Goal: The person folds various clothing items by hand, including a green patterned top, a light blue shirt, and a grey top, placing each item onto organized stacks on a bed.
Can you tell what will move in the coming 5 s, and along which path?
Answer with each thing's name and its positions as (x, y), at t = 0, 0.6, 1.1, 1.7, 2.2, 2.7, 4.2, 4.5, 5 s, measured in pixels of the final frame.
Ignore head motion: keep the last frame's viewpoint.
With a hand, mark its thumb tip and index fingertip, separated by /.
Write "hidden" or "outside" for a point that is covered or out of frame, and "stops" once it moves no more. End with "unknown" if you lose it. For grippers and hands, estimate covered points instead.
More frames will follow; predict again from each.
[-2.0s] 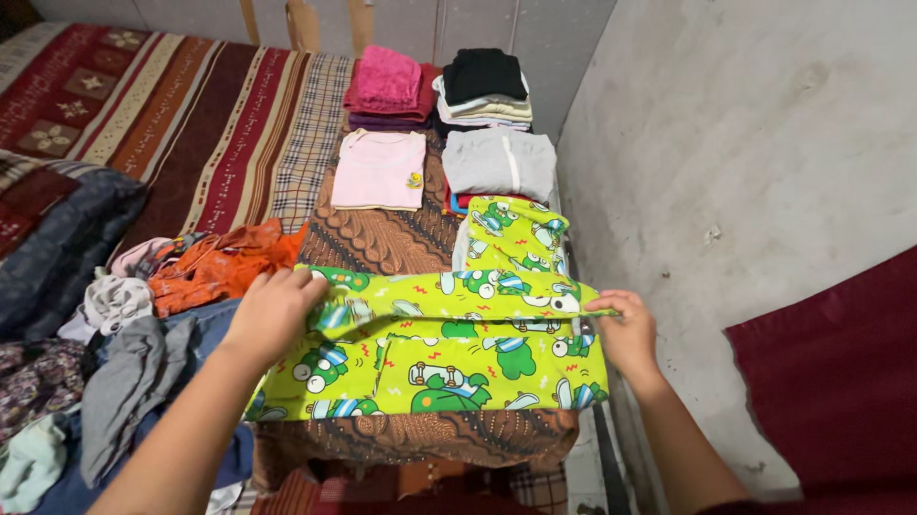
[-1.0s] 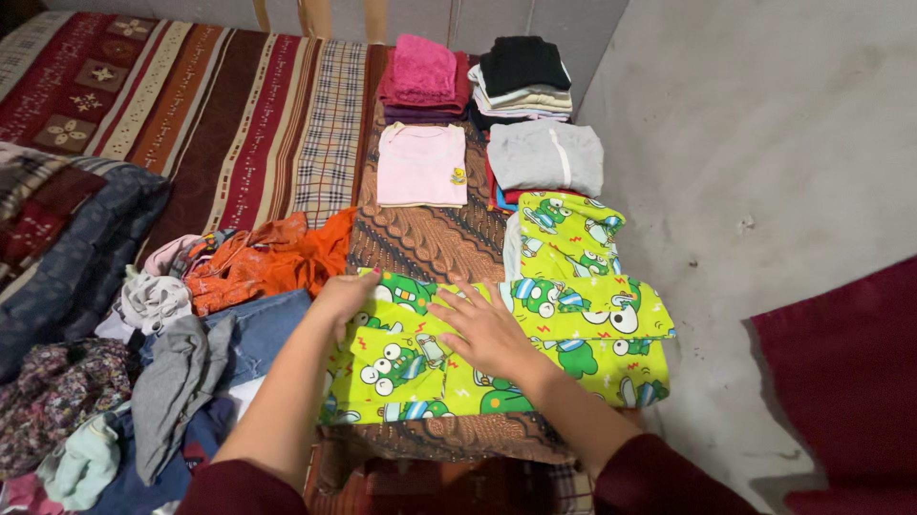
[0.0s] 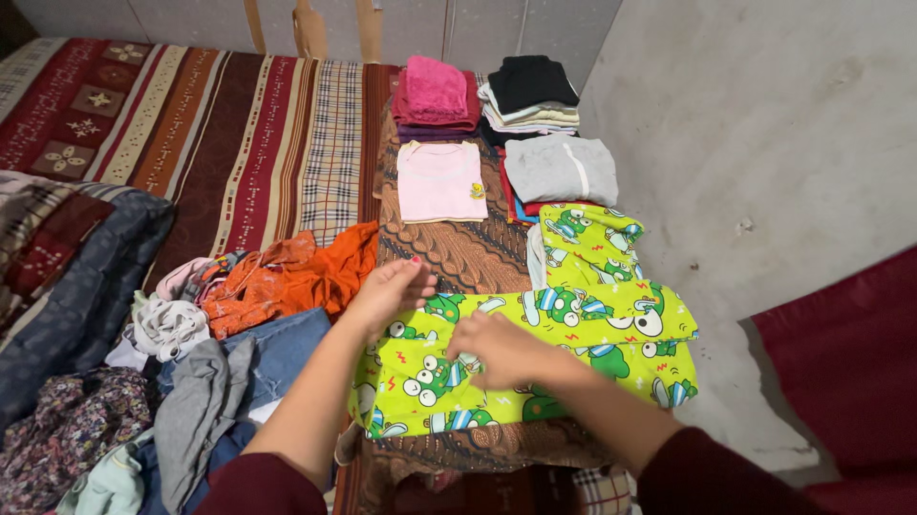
green frog-print shirt: (523, 358) (520, 358) (526, 359) (527, 364) (498, 365) (496, 379) (504, 360) (507, 364) (513, 366)
left hand: (415, 261)/(427, 272) (404, 263)/(422, 285) (411, 323)/(380, 288) (402, 318)/(384, 300) (511, 325)/(509, 306) (626, 361)/(623, 313) (392, 314)/(370, 302) (542, 338)/(524, 303) (605, 369)/(584, 317)
right hand: (476, 379)/(459, 365) (469, 297)/(470, 301) (479, 302)/(491, 284) (463, 318)/(474, 293) (661, 293)/(677, 284) (659, 304)/(649, 306) (654, 307)/(652, 313) (652, 325)/(629, 331) (662, 340)/(635, 343)

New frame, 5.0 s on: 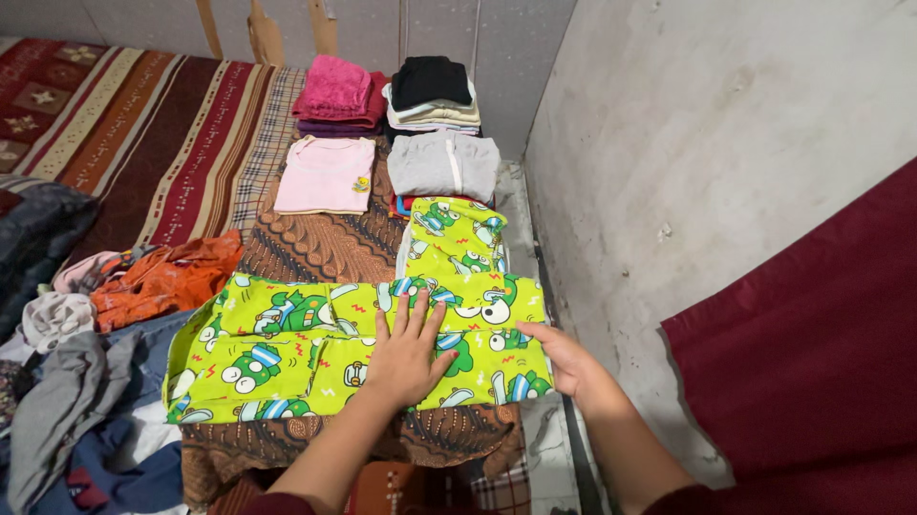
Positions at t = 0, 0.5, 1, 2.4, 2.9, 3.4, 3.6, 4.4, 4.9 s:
green frog-print shirt: (365, 351) (310, 349) (282, 339) (299, 249) (319, 303) (311, 302) (323, 306) (342, 318) (319, 305)
left hand: (453, 353)/(438, 303) (299, 297)/(347, 287) (225, 330)/(265, 321) (223, 238)/(291, 254) (265, 294)/(258, 315) (249, 314)/(247, 309) (261, 298)/(249, 294) (296, 262)/(292, 273) (303, 313)/(297, 284)
right hand: (519, 326)/(501, 332) (368, 291)/(363, 288) (323, 301)/(321, 285) (277, 312)/(245, 300) (367, 315)/(393, 307) (365, 326)/(383, 310) (377, 322)/(398, 302) (385, 284)/(405, 257) (312, 324)/(328, 289)

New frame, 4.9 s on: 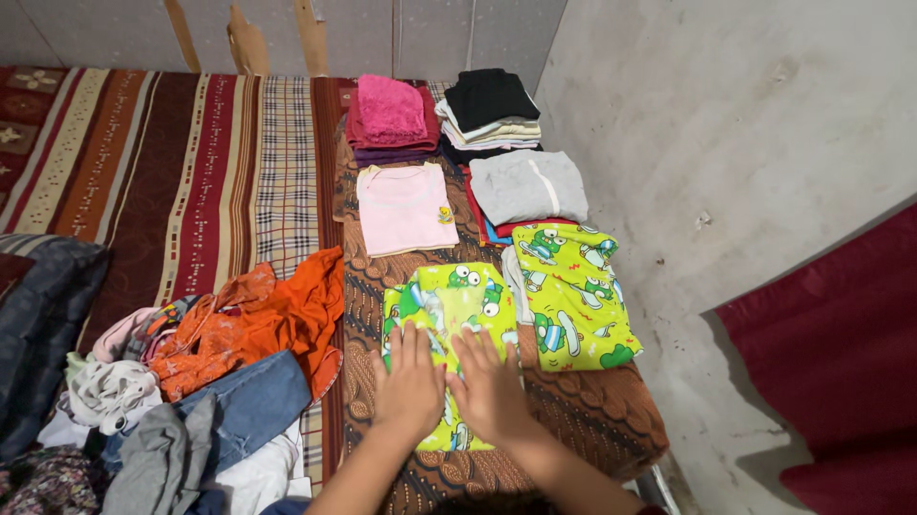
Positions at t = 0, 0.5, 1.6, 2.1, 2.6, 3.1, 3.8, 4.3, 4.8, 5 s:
green frog-print shirt: (453, 351) (455, 357) (573, 300) (579, 288) (589, 286) (599, 284) outside outside outside outside
green frog-print folded pants: (575, 295) (575, 295) hidden hidden hidden (623, 349) hidden hidden hidden hidden
left hand: (438, 361)/(420, 329) (393, 350)/(369, 324) (520, 308)/(513, 295) (523, 307)/(499, 304) (557, 310)/(553, 315) (578, 269)/(585, 263) outside outside outside outside
right hand: (452, 372)/(462, 333) (503, 357)/(523, 319) (613, 305)/(609, 272) (622, 302)/(618, 283) (620, 316)/(618, 296) (635, 297)/(611, 296) outside outside outside outside

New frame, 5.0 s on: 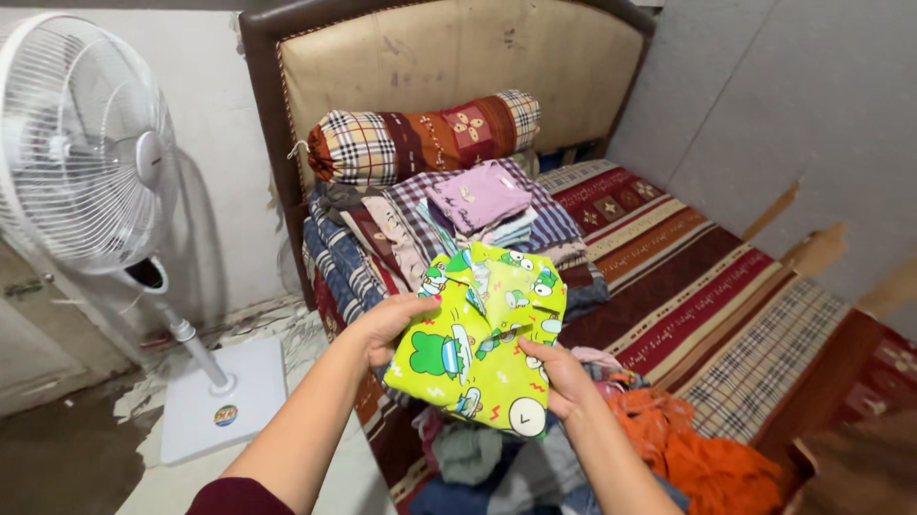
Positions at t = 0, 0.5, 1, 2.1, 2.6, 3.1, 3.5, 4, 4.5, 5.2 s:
green frog-print shirt: (480, 339) (467, 235) (493, 182) stops
light blue baby shirt: hidden hidden hidden hidden hidden (470, 459) (470, 459) (470, 459) (470, 459) (501, 432)
dark floral garment: (497, 378) (497, 378) (497, 378) (497, 378) (497, 378) (497, 378) (487, 392) (485, 406) (514, 401) (507, 372)
left hand: (437, 300)/(451, 308) (439, 221)/(455, 207) (479, 177)/(482, 182) (491, 202)/(503, 187) (487, 208)/(499, 191) (492, 203)/(501, 194) (520, 307)/(524, 305) (488, 353)/(491, 352) (493, 376)/(496, 374) (508, 404)/(523, 390)
right hand: (521, 341)/(503, 331) (506, 237)/(493, 234) (521, 187)/(522, 188) (492, 210)/(518, 201) (484, 213)/(511, 203) (533, 299)/(537, 296) (536, 392)/(536, 389) (506, 422)/(511, 411) (497, 434)/(503, 424) (526, 411)/(529, 383)

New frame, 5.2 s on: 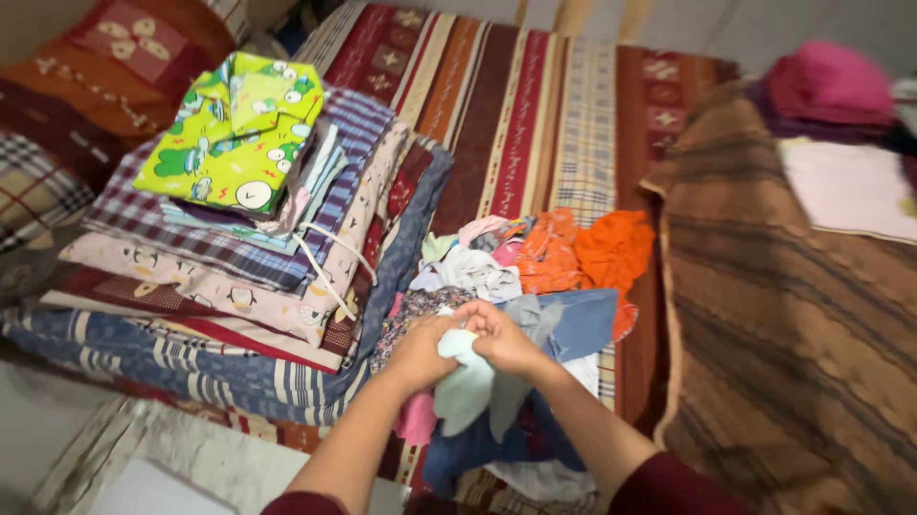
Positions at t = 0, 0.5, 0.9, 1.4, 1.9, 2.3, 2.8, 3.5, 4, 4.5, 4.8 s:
light blue baby shirt: (463, 379) (514, 371) (689, 391) (894, 405) outside outside outside outside (884, 340) (890, 331) (897, 338)
left hand: (457, 359)/(459, 333) (519, 342)/(509, 320) (609, 339)/(609, 319) outside outside (832, 223)/(822, 213) outside (823, 299)/(814, 303) (788, 344)/(772, 343) (802, 322)/(779, 326) (804, 329)/(776, 330)
right hand: (474, 347)/(457, 319) (548, 379)/(540, 364) (768, 416)/(773, 393) outside outside outside outside outside outside outside outside

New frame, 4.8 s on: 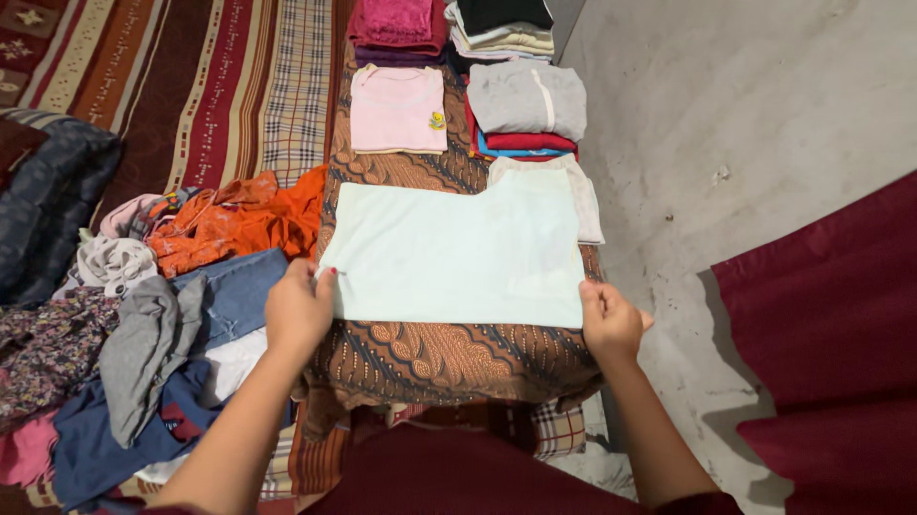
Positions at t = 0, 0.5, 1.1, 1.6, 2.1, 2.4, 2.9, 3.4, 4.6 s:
light blue baby shirt: (458, 257) (457, 255) (464, 265) (461, 269) (454, 279) (455, 277) (448, 280) (448, 280) (413, 276)
left hand: (329, 272)/(315, 277) (336, 277)/(316, 271) (379, 211)/(390, 188) (377, 227)/(377, 211) (339, 258)/(343, 243) (338, 255)/(336, 241) (342, 236)/(337, 231) (336, 222)/(307, 226) (288, 220)/(294, 219)
right hand: (584, 286)/(587, 293) (575, 297)/(591, 289) (557, 201)/(577, 188) (574, 221)/(569, 207) (582, 251)/(571, 248) (577, 250)/(572, 236) (564, 257)/(554, 246) (559, 253)/(562, 224) (332, 290)/(339, 247)

